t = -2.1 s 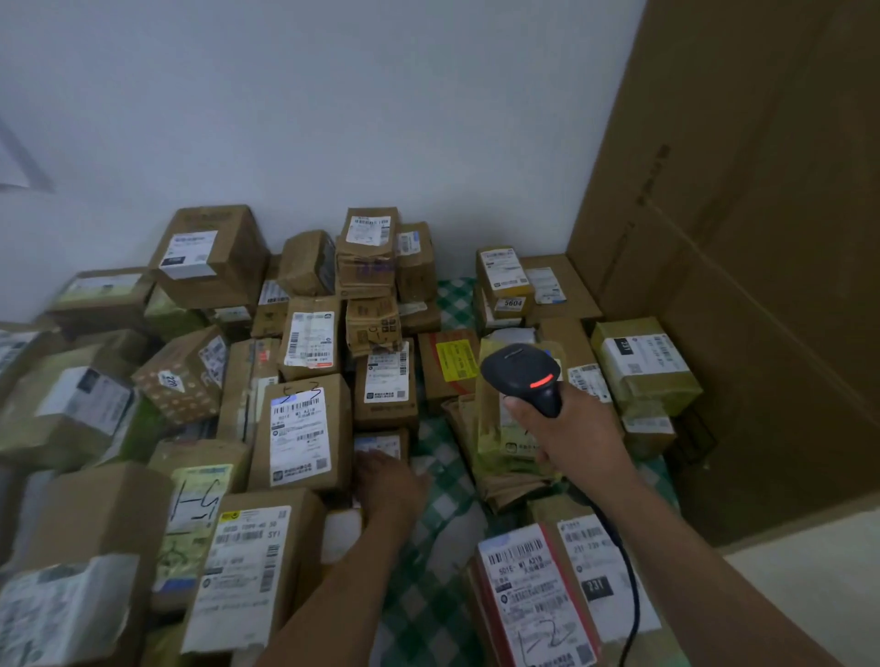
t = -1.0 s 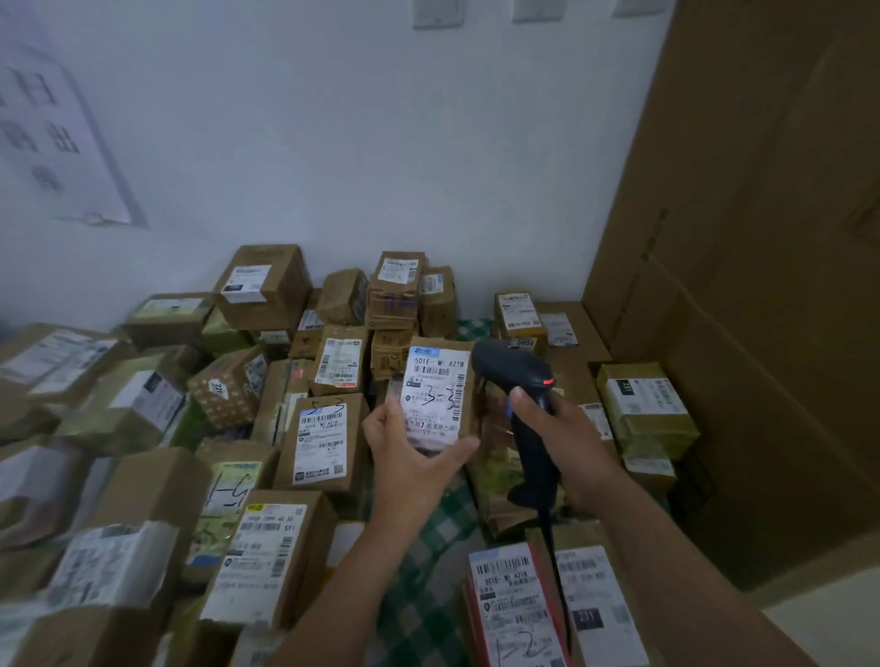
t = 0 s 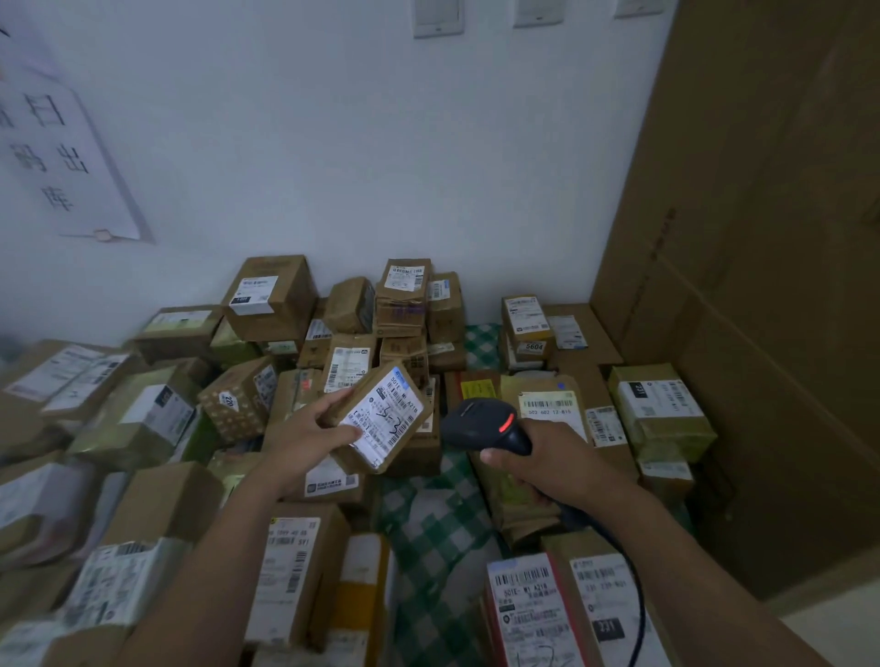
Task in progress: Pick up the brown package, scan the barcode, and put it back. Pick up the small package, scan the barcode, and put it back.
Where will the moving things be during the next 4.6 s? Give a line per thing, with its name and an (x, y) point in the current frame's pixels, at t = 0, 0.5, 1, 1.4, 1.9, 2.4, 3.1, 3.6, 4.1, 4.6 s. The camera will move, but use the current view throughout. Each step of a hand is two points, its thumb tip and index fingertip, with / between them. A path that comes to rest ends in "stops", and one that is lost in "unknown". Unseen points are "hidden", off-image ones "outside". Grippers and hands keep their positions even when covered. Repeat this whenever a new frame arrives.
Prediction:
black handheld barcode scanner: (490, 430) (482, 429) (543, 378) (545, 399) (600, 389) (563, 392) (518, 407) (504, 340) (478, 287) (486, 288)
small brown box with blue-marked label: (381, 417) (381, 410) (434, 448) (441, 500) (471, 523) (471, 523) hidden hidden hidden hidden
yellow-green tape-wrapped box marked 3-3: (547, 421) (547, 421) (547, 421) (547, 421) (547, 421) (501, 419) (448, 481) (448, 492) stops
worn brown box marked 3-3: (403, 290) (403, 290) (403, 290) (403, 290) (403, 290) (403, 290) (403, 290) (403, 290) (405, 276) (422, 273)
left hand: (360, 432)/(352, 386) (358, 423)/(350, 380) (419, 456)/(407, 441) (428, 517)/(425, 508) (478, 441)/(473, 433) (485, 436)/(458, 408) (433, 499)/(409, 472) (429, 441)/(414, 420) (425, 311)/(381, 290) (420, 301)/(393, 274)
right hand: (482, 450)/(499, 455) (475, 449)/(488, 448) (528, 388)/(531, 410) (533, 413)/(542, 438) (583, 393)/(585, 413) (548, 400)/(548, 420) (503, 417)/(508, 431) (491, 349)/(500, 371) (468, 292)/(475, 304) (476, 291)/(477, 305)

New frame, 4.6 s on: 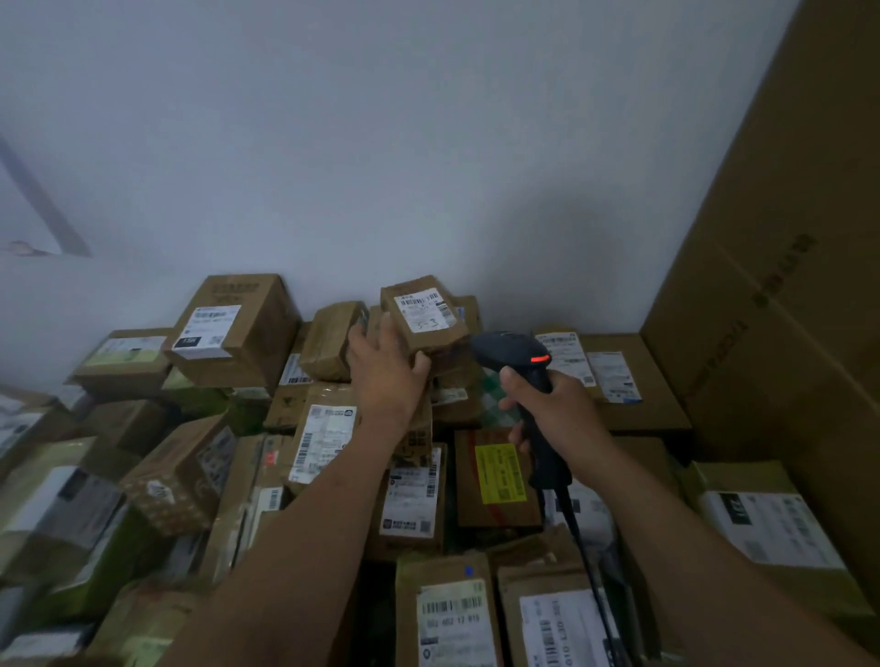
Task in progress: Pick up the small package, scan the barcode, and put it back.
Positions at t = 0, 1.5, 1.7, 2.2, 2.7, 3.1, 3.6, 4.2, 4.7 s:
black handheld barcode scanner: (518, 360) (621, 420) (593, 469) (548, 528) (588, 442) (621, 352) (568, 374) (519, 382) (522, 384)
worn brown box marked 3-3: (425, 320) (500, 428) (410, 444) (362, 469) (415, 427) (503, 436) (508, 444) (505, 454) (505, 454)
left hand: (422, 354)/(386, 315) (480, 462)/(439, 374) (394, 460)/(366, 374) (351, 475)/(334, 380) (398, 417)/(372, 370) (484, 436)/(454, 424) (496, 469)/(478, 462) (408, 410)/(360, 390) (422, 425)/(378, 403)
right hand: (503, 368)/(504, 383) (607, 440)/(583, 434) (580, 507)/(588, 512) (540, 565)/(553, 557) (577, 474)/(588, 489) (605, 368)/(607, 392) (555, 387)/(560, 411) (510, 397)/(515, 413) (510, 398)/(513, 415)

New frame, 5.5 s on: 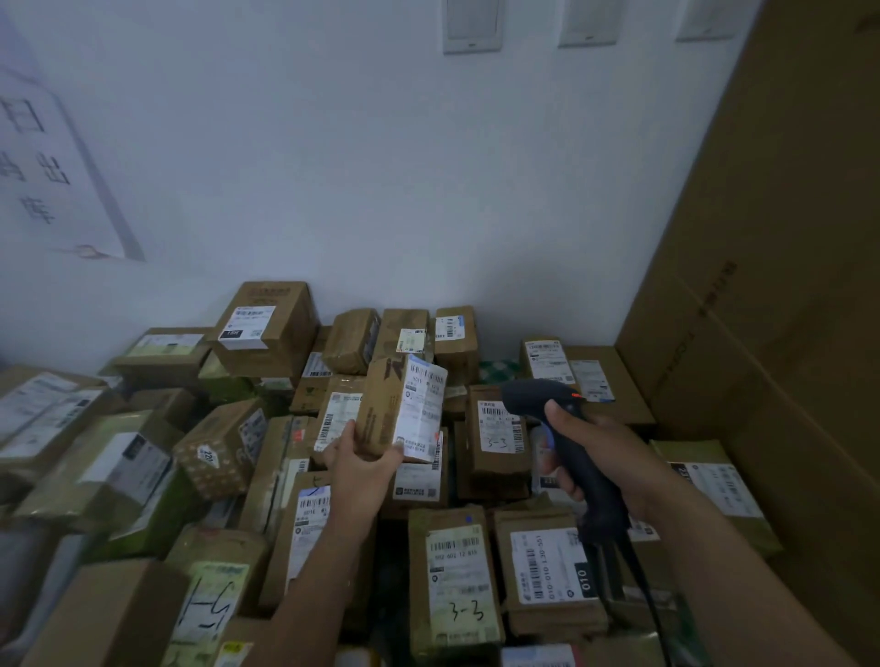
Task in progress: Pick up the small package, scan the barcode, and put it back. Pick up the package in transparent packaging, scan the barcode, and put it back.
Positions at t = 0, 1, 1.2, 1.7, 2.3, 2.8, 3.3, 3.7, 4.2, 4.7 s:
black handheld barcode scanner: (551, 407) (587, 386) (598, 377) (563, 378) (519, 395) (534, 386) (578, 397) (627, 412) (733, 475) (696, 488)
small printed brown box with loose label: (403, 407) (458, 406) (505, 403) (522, 406) (572, 399) stops
larger brown box with red-cornered label: (417, 480) (417, 480) (417, 480) (417, 480) (424, 454) (456, 411) (482, 436) (583, 515) (621, 500) (609, 479)
left hand: (399, 441)/(351, 417) (444, 421)/(423, 411) (487, 407)/(481, 414) (502, 415)/(501, 438) (457, 468)/(401, 426) (482, 412)/(403, 374) (466, 460)/(440, 391) (483, 470)/(467, 431) (623, 496)/(583, 465) (668, 500)/(550, 447)
right hand: (542, 403)/(538, 443) (576, 385)/(572, 419) (585, 380)/(582, 410) (552, 391)/(559, 411) (509, 408)/(515, 422) (521, 401)/(510, 408) (571, 411)/(548, 415) (610, 418)/(597, 434) (711, 478)/(695, 492) (687, 487)/(660, 502)

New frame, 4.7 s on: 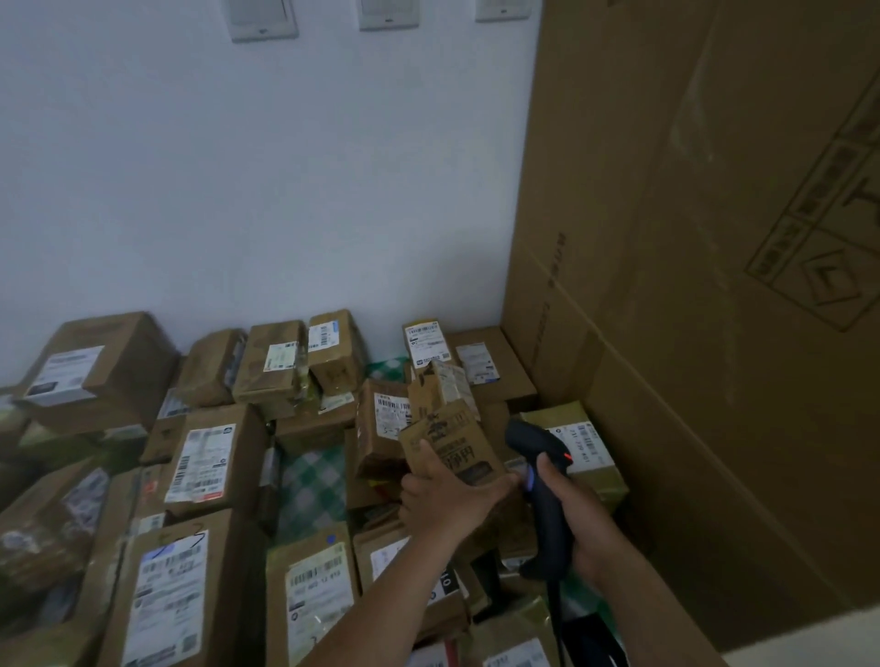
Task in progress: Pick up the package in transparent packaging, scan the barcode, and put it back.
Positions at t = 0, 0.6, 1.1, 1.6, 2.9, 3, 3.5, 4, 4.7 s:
black handheld barcode scanner: (542, 454) (565, 452) (432, 449) (350, 484) (380, 378) (379, 379) (388, 384) (425, 377) (409, 383)
worn brown box marked 3-3: (384, 424) (384, 424) (384, 424) (384, 424) (384, 424) (384, 424) (384, 424) (378, 411) (322, 426)
larger brown box with red-cornered label: (461, 465) (461, 461) (318, 453) (205, 500) (307, 446) (306, 453) (307, 475) stops
left hand: (519, 472)/(417, 442) (498, 464)/(411, 437) (310, 483)/(278, 415) (171, 538)/(178, 479) (311, 448)/(273, 436) (304, 460)/(272, 449) (295, 493)/(272, 459) (383, 432)/(365, 422) (313, 440)/(280, 432)
right hand: (532, 456)/(515, 474) (549, 461)/(536, 474) (426, 478)/(440, 475) (347, 523)/(354, 481) (372, 393)/(383, 420) (373, 393)/(381, 414) (379, 395)/(394, 423) (417, 388)/(425, 416) (400, 396)/(408, 414)

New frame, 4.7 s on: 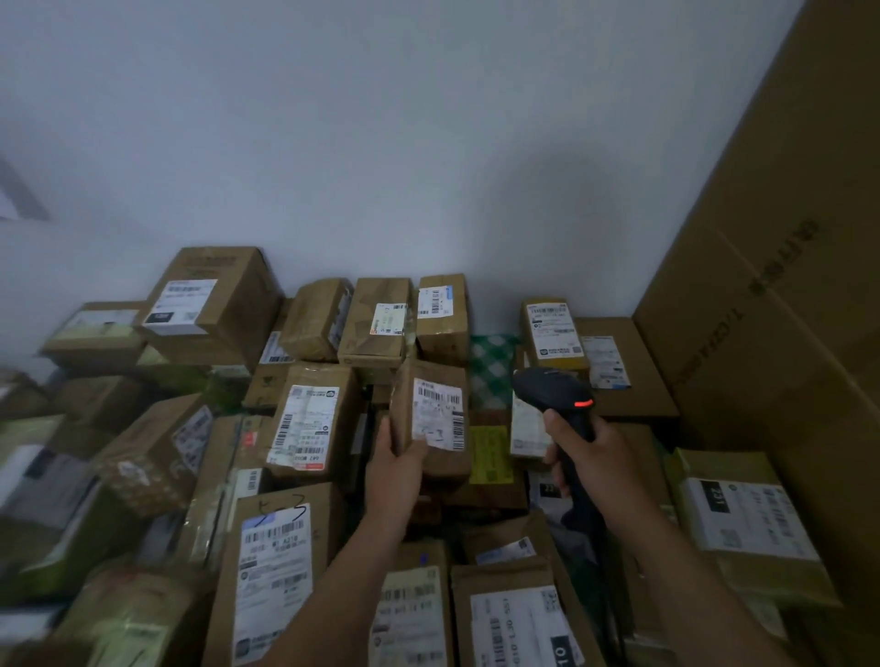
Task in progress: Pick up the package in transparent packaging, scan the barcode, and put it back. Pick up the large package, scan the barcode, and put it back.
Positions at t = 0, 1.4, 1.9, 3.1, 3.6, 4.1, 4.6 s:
black handheld barcode scanner: (557, 397) (591, 398) (547, 331) (577, 307) (551, 320) (528, 337) (595, 305)
worn brown box marked 3-3: (432, 418) (394, 445) stops
small printed brown box with loose label: (531, 429) (483, 432) (484, 446) stops
narrow brown box with blue-and-white label: (441, 316) (441, 316) (441, 310) (499, 294) (442, 315) (425, 327) (480, 297)
left hand: (421, 432)/(382, 412) (519, 455)/(461, 418) (471, 354)/(435, 325) (488, 319)/(479, 286) (438, 358)/(416, 297) (413, 362)/(402, 304) (473, 310)/(462, 320)
right hand: (545, 413)/(549, 437) (577, 409)/(578, 439) (533, 342)/(538, 369) (581, 308)/(534, 323) (543, 342)/(555, 359) (522, 356)/(537, 366) (581, 321)/(588, 352)

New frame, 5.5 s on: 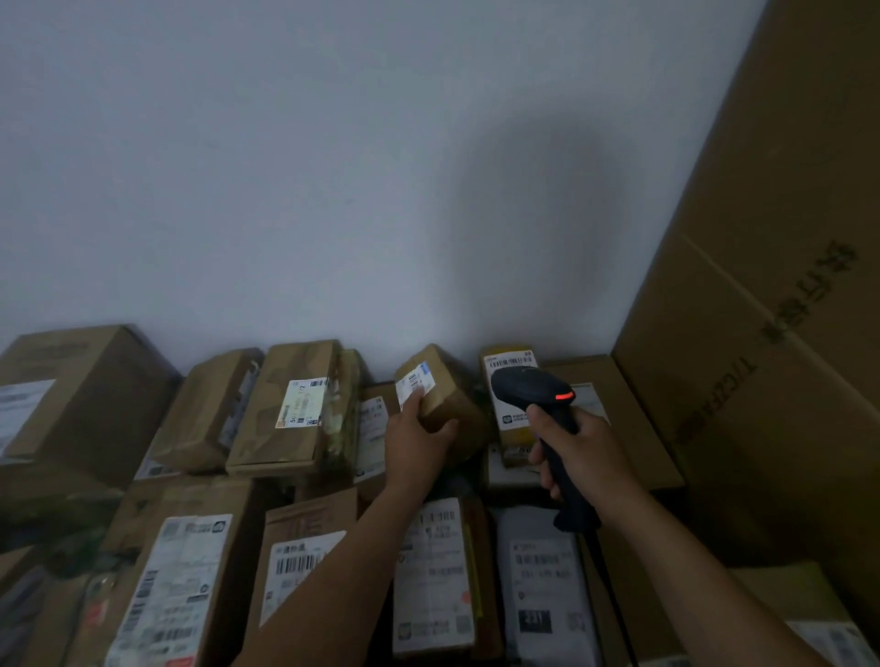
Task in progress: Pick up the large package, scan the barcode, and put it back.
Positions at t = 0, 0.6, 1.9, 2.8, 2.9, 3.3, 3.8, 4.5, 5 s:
black handheld barcode scanner: (538, 393) (546, 396) (389, 379) (414, 492) (403, 507) (404, 519) (525, 412) (523, 374) (429, 383)
narrow brown box with blue-and-white label: (440, 399) (435, 389) (394, 432) (394, 432) (394, 432) (394, 432) (394, 432) hidden hidden
flat brown box with small pale label: (289, 407) (289, 407) (261, 394) (244, 466) (233, 467) (220, 474) (327, 441) (447, 400) (425, 421)
left hand: (454, 417)/(416, 383) (455, 398)/(414, 375) (319, 434)/(243, 403) (228, 470)/(215, 438) (219, 466)/(203, 433) (217, 463)/(199, 428) (307, 427)/(292, 420) (437, 429)/(416, 397) (359, 426)/(287, 402)
right hand: (526, 409)/(531, 434) (534, 412)/(538, 438) (373, 401)/(390, 427) (403, 537)/(429, 540) (391, 556)/(423, 560) (394, 567)/(435, 587) (511, 441)/(534, 483) (509, 392)/(524, 424) (417, 397)/(433, 426)

